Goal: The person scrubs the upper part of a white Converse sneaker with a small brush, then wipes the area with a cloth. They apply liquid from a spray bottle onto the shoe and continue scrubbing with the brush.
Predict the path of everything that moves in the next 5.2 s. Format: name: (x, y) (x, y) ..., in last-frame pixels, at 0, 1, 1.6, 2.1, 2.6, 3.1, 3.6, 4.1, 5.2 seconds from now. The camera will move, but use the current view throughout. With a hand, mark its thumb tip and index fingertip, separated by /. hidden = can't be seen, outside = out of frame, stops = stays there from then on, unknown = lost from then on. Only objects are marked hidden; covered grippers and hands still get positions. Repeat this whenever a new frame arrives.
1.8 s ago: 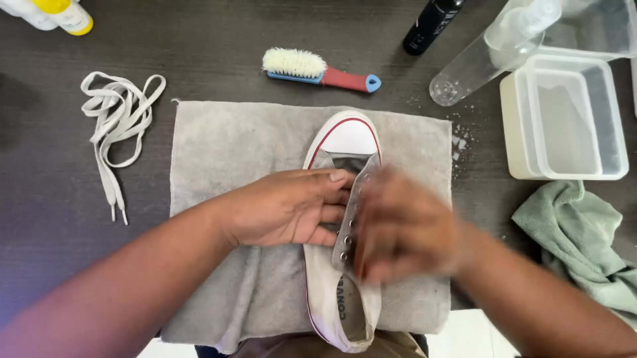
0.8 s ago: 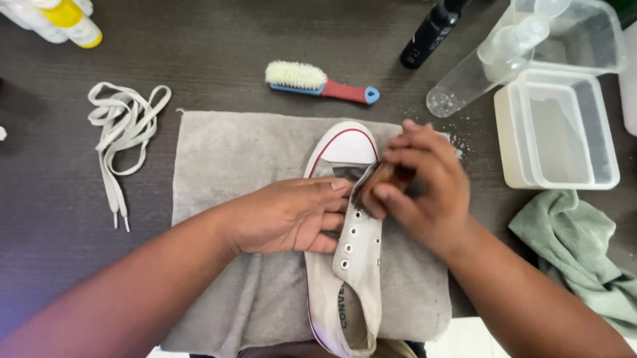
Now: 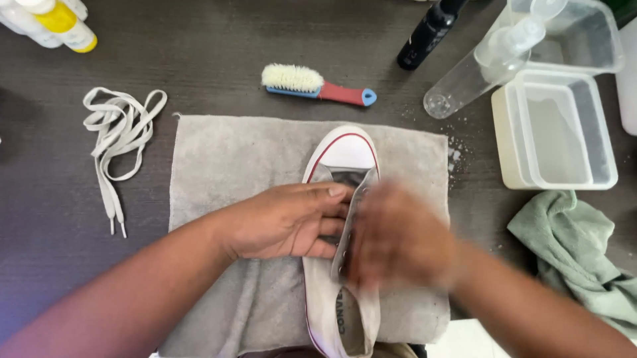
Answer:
brown wooden shoe brush: (360, 251) (377, 199) (374, 204) (348, 275) (360, 227) (367, 221) (345, 258) (379, 187) (350, 273)
right hand: (364, 274)/(359, 241) (351, 230)/(370, 203) (348, 241)/(365, 206) (337, 299)/(337, 258) (351, 251)/(348, 221) (356, 242)/(356, 231) (347, 260)/(352, 243) (375, 197)/(375, 191) (333, 281)/(350, 267)

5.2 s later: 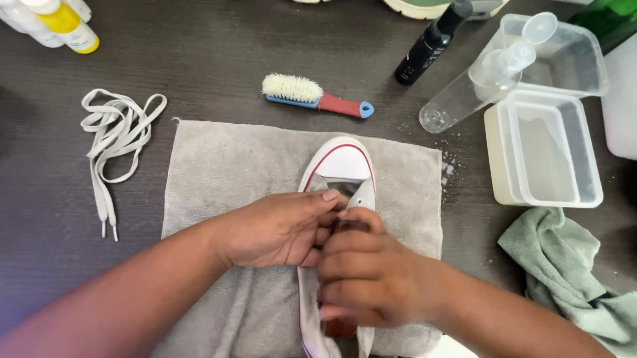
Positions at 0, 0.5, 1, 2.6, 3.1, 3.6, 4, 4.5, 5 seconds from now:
brown wooden shoe brush: (344, 283) (376, 204) (348, 282) (337, 270) (369, 220) (354, 271) (352, 296) (377, 211) (351, 291)
right hand: (327, 291)/(344, 277) (367, 195)/(368, 211) (334, 281)/(340, 265) (331, 278)/(346, 236) (363, 210)/(370, 209) (343, 254)/(364, 248) (329, 281)/(344, 275) (365, 202)/(371, 211) (339, 276)/(352, 272)

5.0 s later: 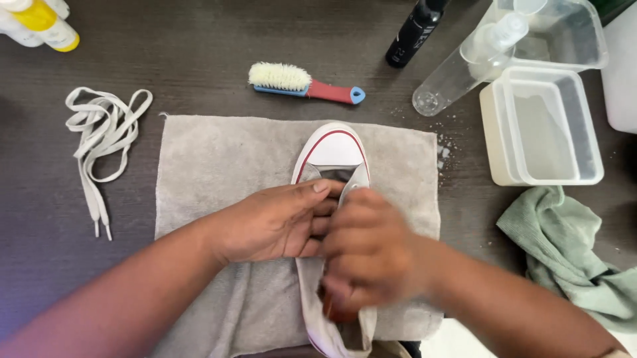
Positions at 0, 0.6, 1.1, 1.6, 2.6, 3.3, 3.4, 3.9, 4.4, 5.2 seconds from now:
brown wooden shoe brush: (343, 276) (337, 268) (363, 201) (338, 260) (358, 202) (376, 175) (347, 223) (345, 238) (382, 165) (349, 210)
left hand: (327, 184)/(359, 199) (325, 184)/(358, 197) (327, 185)/(361, 194) (326, 183)/(362, 198) (326, 183)/(363, 197) (327, 187)/(362, 194) (328, 184)/(360, 201) (329, 188)/(360, 199) (332, 192)/(361, 196) (332, 183)/(350, 210)
right hand: (331, 262)/(344, 257) (336, 250)/(340, 251) (357, 192)/(367, 203) (335, 234)/(340, 246) (350, 198)/(357, 201) (370, 156)/(383, 156) (340, 213)/(357, 199) (335, 212)/(344, 210) (376, 137)/(385, 152) (351, 178)/(355, 187)

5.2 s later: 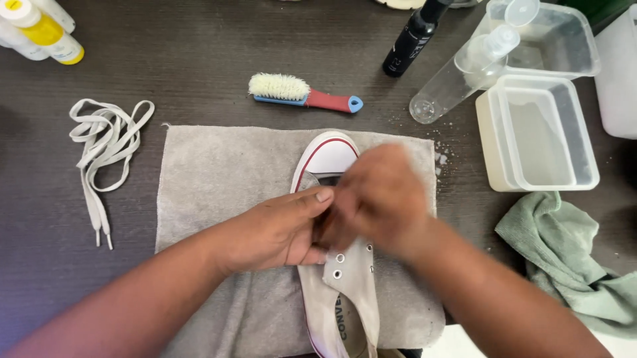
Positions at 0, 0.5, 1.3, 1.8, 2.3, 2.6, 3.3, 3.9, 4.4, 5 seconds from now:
brown wooden shoe brush: (348, 217) (360, 201) (387, 167) (346, 230) (383, 168) (366, 193) (360, 203) (341, 242) (355, 242) (395, 223)
left hand: (331, 191)/(350, 217) (327, 194)/(358, 209) (332, 195)/(365, 205) (329, 192)/(357, 209) (331, 195)/(358, 205) (329, 194)/(360, 206) (327, 194)/(355, 206) (329, 192)/(360, 206) (326, 190)/(358, 201) (331, 195)/(368, 198)
right hand: (349, 185)/(354, 194) (353, 178)/(361, 184) (381, 138)/(386, 153) (340, 190)/(347, 197) (375, 142)/(378, 159) (360, 167)/(367, 176) (351, 178)/(360, 188) (343, 203)/(348, 211) (361, 209)/(361, 213) (379, 182)/(394, 169)

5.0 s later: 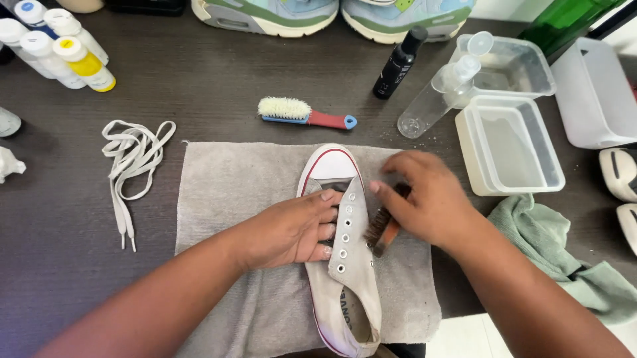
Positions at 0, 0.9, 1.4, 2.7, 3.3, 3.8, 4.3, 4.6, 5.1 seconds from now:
brown wooden shoe brush: (389, 219) (431, 261) (392, 180) (380, 201) (383, 208) (367, 266) (378, 201) (377, 206) (370, 221)
left hand: (335, 190)/(365, 197) (334, 196)/(365, 197) (329, 188)/(361, 200) (321, 181)/(361, 204) (323, 181)/(361, 204) stops
right hand: (375, 183)/(386, 174) (458, 277)/(451, 261) (407, 184)/(397, 157) (374, 223)/(382, 199) (378, 230)/(391, 216) (372, 270)/(371, 240) (370, 233)/(373, 197) (372, 237)/(370, 203) (368, 241)/(364, 220)

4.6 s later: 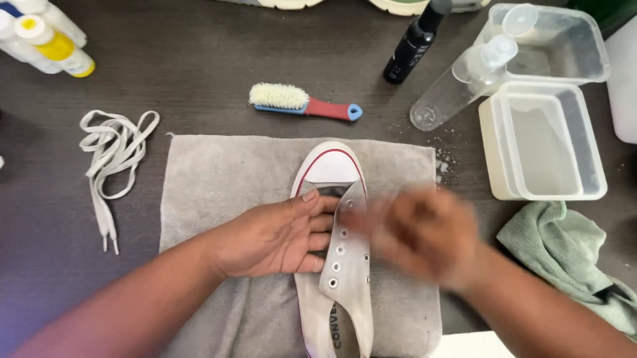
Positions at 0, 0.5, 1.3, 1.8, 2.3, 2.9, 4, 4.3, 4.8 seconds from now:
brown wooden shoe brush: (378, 222) (371, 233) (350, 292) (374, 202) (352, 291) (349, 300) (374, 201) (385, 184) (366, 219)
right hand: (371, 257)/(370, 218) (368, 255)/(363, 234) (356, 288)/(362, 261) (369, 240)/(390, 212) (353, 295)/(353, 264) (354, 297)/(353, 268) (370, 233)/(381, 197) (377, 215)/(391, 182) (371, 245)/(381, 205)

